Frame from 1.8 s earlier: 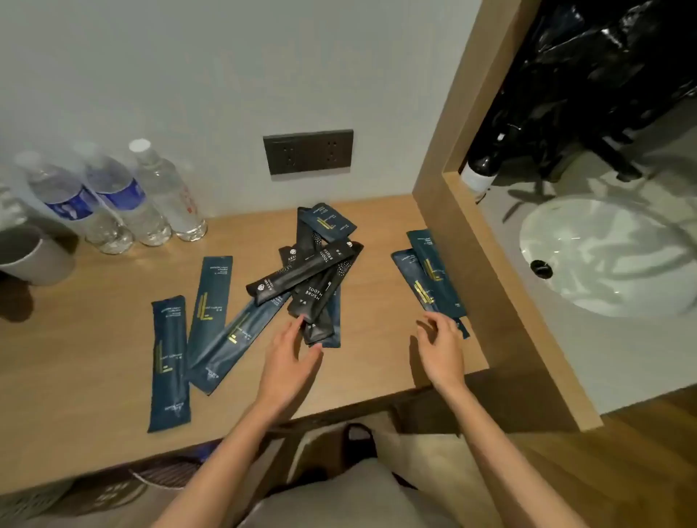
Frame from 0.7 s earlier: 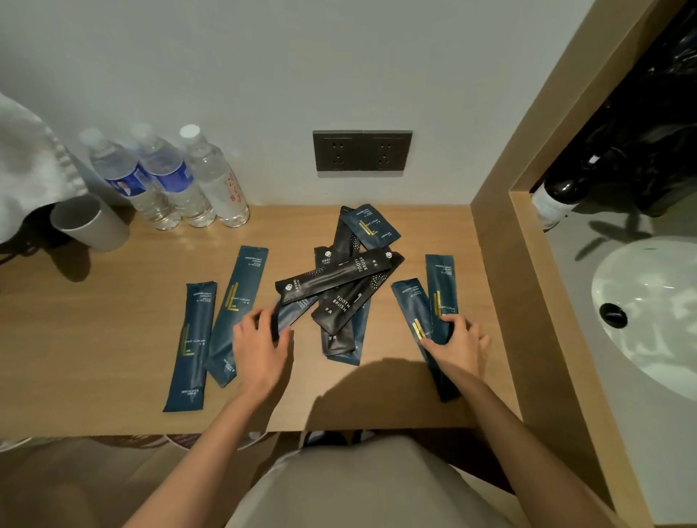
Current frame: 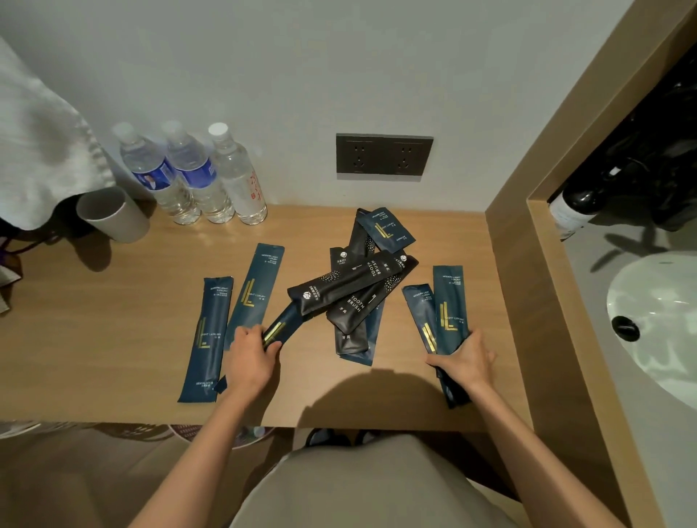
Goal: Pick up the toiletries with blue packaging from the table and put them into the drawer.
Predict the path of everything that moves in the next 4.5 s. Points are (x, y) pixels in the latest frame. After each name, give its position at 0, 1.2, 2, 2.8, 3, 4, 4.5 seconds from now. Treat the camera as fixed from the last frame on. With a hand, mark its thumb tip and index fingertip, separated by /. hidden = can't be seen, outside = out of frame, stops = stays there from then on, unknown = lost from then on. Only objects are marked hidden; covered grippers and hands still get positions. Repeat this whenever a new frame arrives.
blue toiletry packet with gold logo: (272, 335) (356, 336) outside outside outside outside outside
blue toiletry packet with gold logo: (430, 337) (484, 358) outside hidden hidden outside outside
blue toiletry packet with gold logo: (451, 314) (508, 319) outside hidden hidden outside outside
left hand: (279, 338)/(265, 333) (359, 337)/(344, 304) outside outside outside outside outside
right hand: (422, 359)/(460, 342) (460, 342)/(465, 332) outside outside outside outside outside

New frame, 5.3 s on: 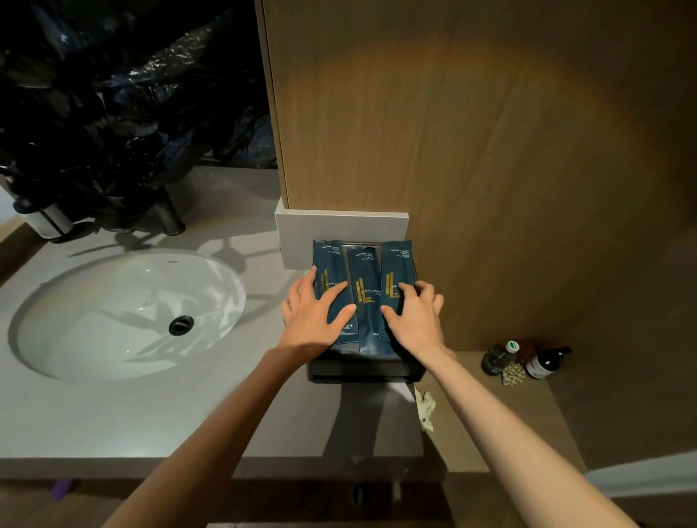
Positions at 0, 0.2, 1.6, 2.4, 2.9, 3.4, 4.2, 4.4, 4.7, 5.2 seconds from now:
blue toiletry packet with gold logo: (332, 292) (333, 292) (333, 292) (333, 292) (333, 292) (335, 292) (324, 287) (311, 292) (305, 288) (302, 307)
blue toiletry packet with gold logo: (397, 285) (396, 290) (396, 290) (396, 290) (396, 290) (398, 290) (385, 291) (383, 294) (385, 292) (402, 314)
gray organizer drawer: (365, 375) (365, 375) (370, 420) (371, 452) stops
left hand: (352, 304)/(346, 282) (319, 326)/(324, 306) (332, 432)/(336, 471) (322, 521)/outside (293, 397)/(291, 394) (347, 298)/(319, 275) (327, 303)/(312, 289) (311, 303)/(305, 298) (303, 301)/(297, 294) (294, 319)/(292, 308)
right hand: (384, 304)/(402, 281) (398, 319)/(403, 297) (395, 367)/(386, 348) (392, 373)/(387, 347) (400, 341)/(391, 326) (380, 304)/(395, 282) (368, 307)/(391, 276) (368, 311)/(392, 270) (365, 313)/(387, 270) (397, 318)/(399, 295)

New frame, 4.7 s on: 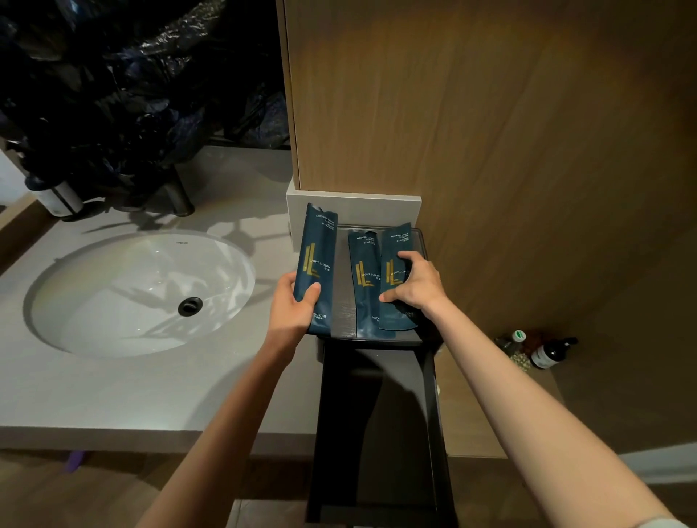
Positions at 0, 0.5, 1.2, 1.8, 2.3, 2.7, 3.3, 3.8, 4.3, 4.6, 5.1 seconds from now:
blue toiletry packet with gold logo: (317, 269) (315, 286) (277, 385) (268, 381) (301, 381) (358, 405) (387, 437) (364, 414) stops
blue toiletry packet with gold logo: (396, 275) (414, 297) (385, 448) (340, 419) (342, 419) (329, 395) (337, 418) (335, 412) stops
left hand: (315, 281)/(309, 274) (307, 297)/(305, 287) (266, 405)/(265, 387) (258, 401)/(257, 383) (293, 408)/(293, 388) (339, 427)/(344, 409) (328, 417)/(310, 385) (331, 421)/(323, 381) (328, 430)/(323, 388) (325, 428)/(322, 387) (321, 417)/(320, 378)
right hand: (376, 296)/(399, 254) (410, 299)/(412, 277) (387, 431)/(376, 422) (347, 411)/(351, 400) (345, 440)/(350, 387) (375, 400)/(376, 381) (394, 419)/(391, 405) (374, 401)/(372, 389) (360, 466)/(355, 383) (365, 463)/(356, 382) (354, 301)/(383, 272)

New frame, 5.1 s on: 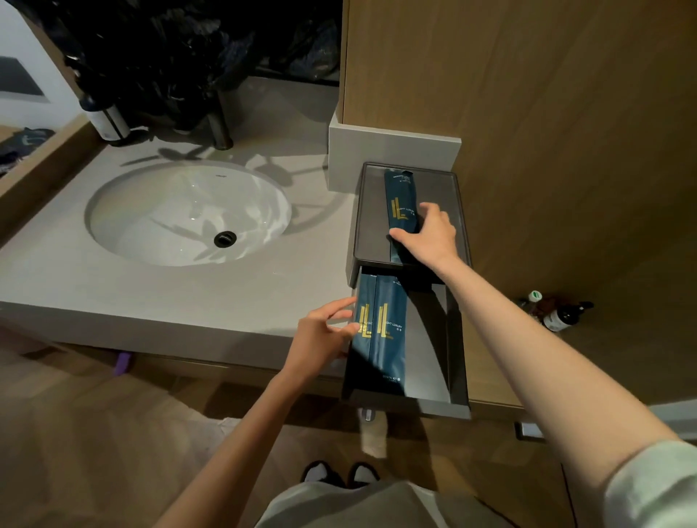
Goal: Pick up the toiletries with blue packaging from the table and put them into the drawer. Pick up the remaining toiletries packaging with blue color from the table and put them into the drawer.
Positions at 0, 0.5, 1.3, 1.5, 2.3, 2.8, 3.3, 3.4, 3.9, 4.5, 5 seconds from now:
blue toiletry packet with gold logo: (402, 214) (402, 213) (450, 355) (456, 369) (410, 332) (412, 331) (411, 332) (411, 332) (410, 333) (410, 333) hidden
left hand: (355, 325)/(355, 294) (357, 322)/(356, 296) (358, 319)/(354, 293) (359, 320)/(355, 293) (359, 319)/(354, 292) (358, 321)/(354, 295) (359, 321)/(354, 296) (360, 320)/(354, 296) (363, 326)/(354, 294) outside outside
right hand: (390, 230)/(419, 207) (386, 230)/(416, 204) (468, 385)/(466, 339) (466, 390)/(465, 352) (402, 346)/(422, 305) (401, 348)/(425, 307) (411, 380)/(400, 305) (407, 379)/(399, 304) (397, 341)/(395, 292) (116, 326)/(109, 303) outside

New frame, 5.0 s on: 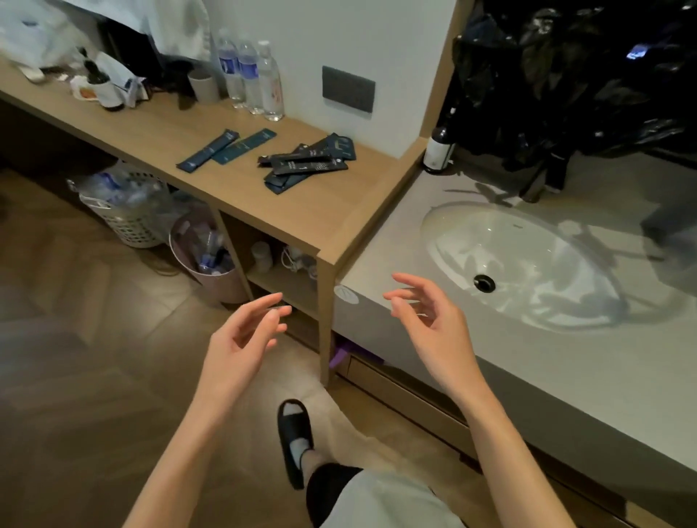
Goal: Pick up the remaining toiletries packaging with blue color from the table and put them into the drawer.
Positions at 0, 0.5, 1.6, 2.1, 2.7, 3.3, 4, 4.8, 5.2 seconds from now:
dark blue toiletry packet with gold logo: (208, 150) (208, 150) (211, 147) (203, 141) (242, 145) (246, 151) (243, 146) (226, 99) (193, 125)
teal-blue toiletry packet with gold logo: (244, 146) (244, 146) (244, 146) (245, 148) (250, 155) (247, 152) (254, 152) (248, 115) (219, 145)
blue toiletry packet with gold logo: (290, 180) (290, 180) (290, 180) (290, 180) (290, 180) (290, 180) (302, 170) (285, 119) (235, 154)
black toothbrush packet: (296, 158) (296, 158) (296, 158) (296, 158) (284, 151) (283, 143) stops
left hand: (275, 312)/(283, 292) (192, 154)/(198, 147) (212, 155)/(206, 143) (204, 147)/(201, 127) (238, 147)/(241, 144) (242, 160)/(240, 144) (241, 151)/(241, 147) (230, 109)/(233, 109) (192, 134)/(202, 136)
right hand: (394, 296)/(391, 274) (271, 149)/(272, 134) (240, 131)/(244, 127) (230, 151)/(235, 145) (267, 155)/(276, 149) (284, 179)/(299, 170) (300, 171)/(297, 172) (285, 118)/(283, 122) (234, 154)/(229, 153)

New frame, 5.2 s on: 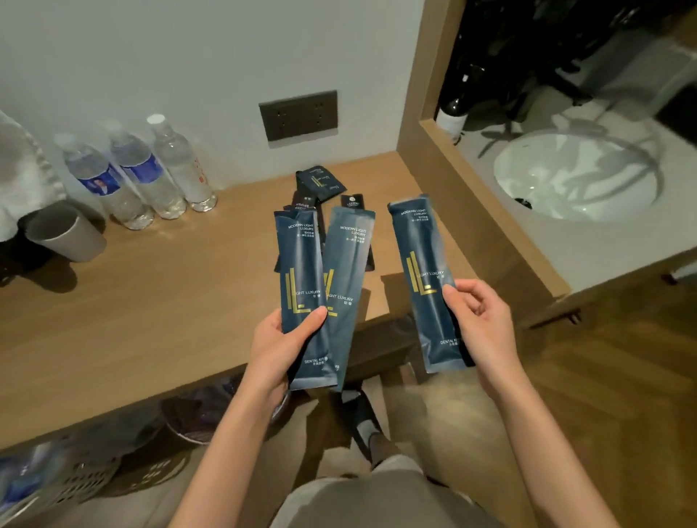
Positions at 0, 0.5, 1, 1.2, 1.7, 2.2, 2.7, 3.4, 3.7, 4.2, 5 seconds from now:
dark blue toiletry packet with gold logo: (304, 298) (510, 333) outside outside outside outside outside outside outside outside outside
teal-blue toiletry packet with gold logo: (345, 292) (567, 353) outside outside outside outside outside outside outside outside outside
blue toiletry packet with gold logo: (429, 284) outside outside outside outside outside outside outside outside outside outside
left hand: (325, 310)/(320, 300) (535, 361)/(521, 345) outside outside outside outside outside outside outside outside outside
right hand: (443, 286)/(441, 291) outside outside outside outside outside outside outside outside outside outside

